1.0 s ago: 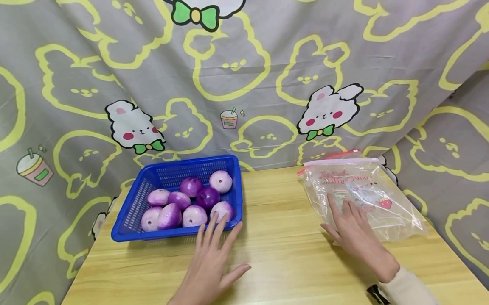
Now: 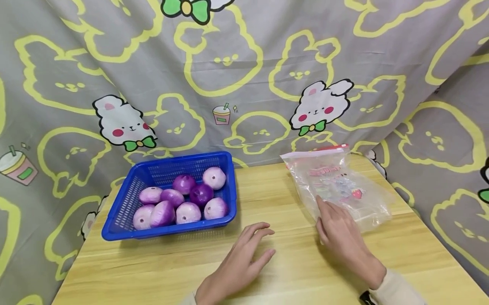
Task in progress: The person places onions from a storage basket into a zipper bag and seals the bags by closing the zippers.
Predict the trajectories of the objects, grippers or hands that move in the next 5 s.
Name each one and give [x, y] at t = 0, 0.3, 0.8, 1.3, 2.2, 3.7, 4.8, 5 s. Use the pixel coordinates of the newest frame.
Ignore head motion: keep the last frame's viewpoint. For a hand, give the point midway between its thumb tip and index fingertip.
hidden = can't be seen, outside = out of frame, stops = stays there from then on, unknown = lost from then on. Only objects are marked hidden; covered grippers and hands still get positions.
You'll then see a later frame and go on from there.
clear zipper bag with pale pink zip: [335, 191] [322, 193] [297, 216] [293, 221] [282, 224] [254, 197] [265, 198] [265, 198]
left hand: [275, 243] [278, 222] [278, 206] [271, 209] [268, 219] [253, 197] [254, 198] [251, 200]
right hand: [322, 209] [314, 217] [289, 246] [286, 235] [272, 191] [260, 209] [282, 203] [283, 197]

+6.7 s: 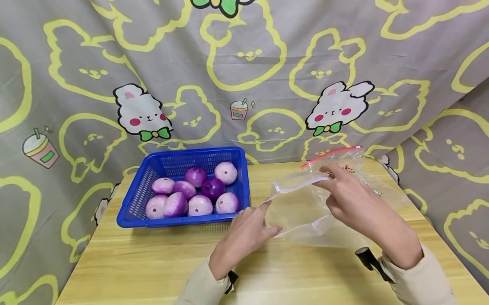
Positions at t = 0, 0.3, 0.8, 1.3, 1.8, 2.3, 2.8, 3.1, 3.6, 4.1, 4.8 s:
clear zipper bag with pale pink zip: [306, 210] [305, 210] [303, 208] [301, 205] [296, 202] [293, 200] [299, 190] [298, 190] [297, 189] [296, 187] [295, 180]
peeled purple onion: [227, 203] [227, 203] [227, 203] [227, 203] [227, 203] [231, 201] [230, 201] [230, 200] [230, 194] [236, 182] [257, 188]
left hand: [278, 213] [277, 220] [280, 221] [250, 202] [231, 190] [233, 199] [233, 199] [234, 195] [233, 190] [235, 183] [255, 191]
right hand: [323, 189] [304, 206] [308, 199] [303, 195] [300, 198] [304, 200] [312, 192] [312, 190] [306, 191] [305, 191] [300, 183]

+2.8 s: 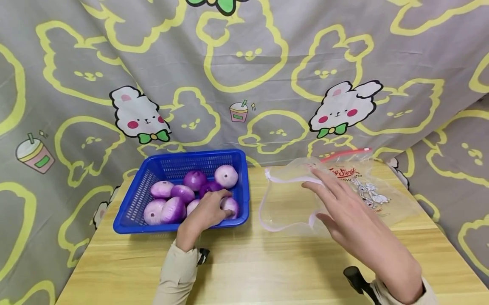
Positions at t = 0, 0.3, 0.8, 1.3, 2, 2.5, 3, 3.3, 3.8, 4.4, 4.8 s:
clear zipper bag with pale pink zip: [300, 199] [299, 198] [298, 197] [297, 195] [296, 187] [296, 183] [298, 188] [298, 191] stops
peeled purple onion: [228, 208] [228, 207] [227, 201] [232, 190] [253, 199] [283, 216] [292, 214] [291, 213] [293, 217] [314, 189] [314, 189]
left hand: [232, 204] [233, 201] [232, 196] [233, 189] [254, 198] [283, 217] [293, 219] [293, 219] [295, 222] [286, 228] [290, 238]
right hand: [314, 202] [314, 199] [307, 199] [306, 199] [302, 190] [300, 183] [298, 177] [303, 174] [308, 168] [298, 171] [303, 169]

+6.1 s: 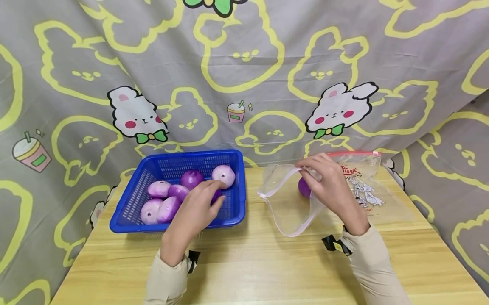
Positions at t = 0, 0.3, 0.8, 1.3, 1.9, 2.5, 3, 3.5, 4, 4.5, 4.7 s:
peeled purple onion: hidden hidden [200, 213] [200, 213] [204, 212] [208, 208] [219, 205] [241, 211] [284, 216] [294, 222] [292, 224]
left hand: [225, 194] [213, 200] [201, 198] [198, 211] [204, 210] [208, 204] [219, 201] [243, 210] [285, 222] [295, 226] [291, 229]

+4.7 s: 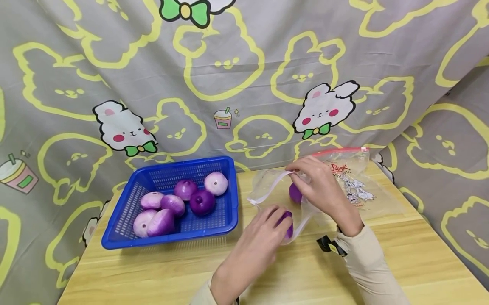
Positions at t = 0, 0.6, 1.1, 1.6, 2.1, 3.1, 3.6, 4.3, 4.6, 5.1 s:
peeled purple onion: [283, 225] [290, 205] stops
peeled purple onion: [160, 223] [160, 223] [160, 223] [160, 223] [160, 223] [167, 222] [169, 222] [169, 223] [174, 216] [190, 208]
left hand: [282, 231] [279, 240] [282, 237] [270, 224] [242, 207] [180, 203] [171, 209] [168, 222] [174, 215] [189, 207]

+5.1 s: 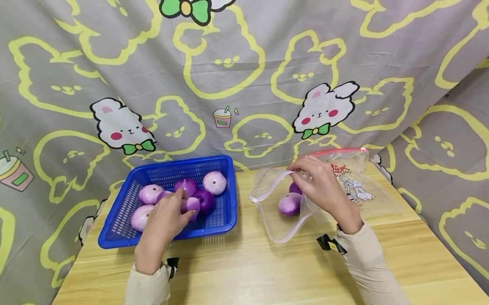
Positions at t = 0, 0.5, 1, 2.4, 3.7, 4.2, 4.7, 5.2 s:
peeled purple onion: [189, 208] [205, 201] [237, 209] [280, 204] [283, 186] stops
left hand: [187, 206] [205, 201] [236, 214] [285, 218] [267, 205] [246, 193] [226, 186] [214, 187]

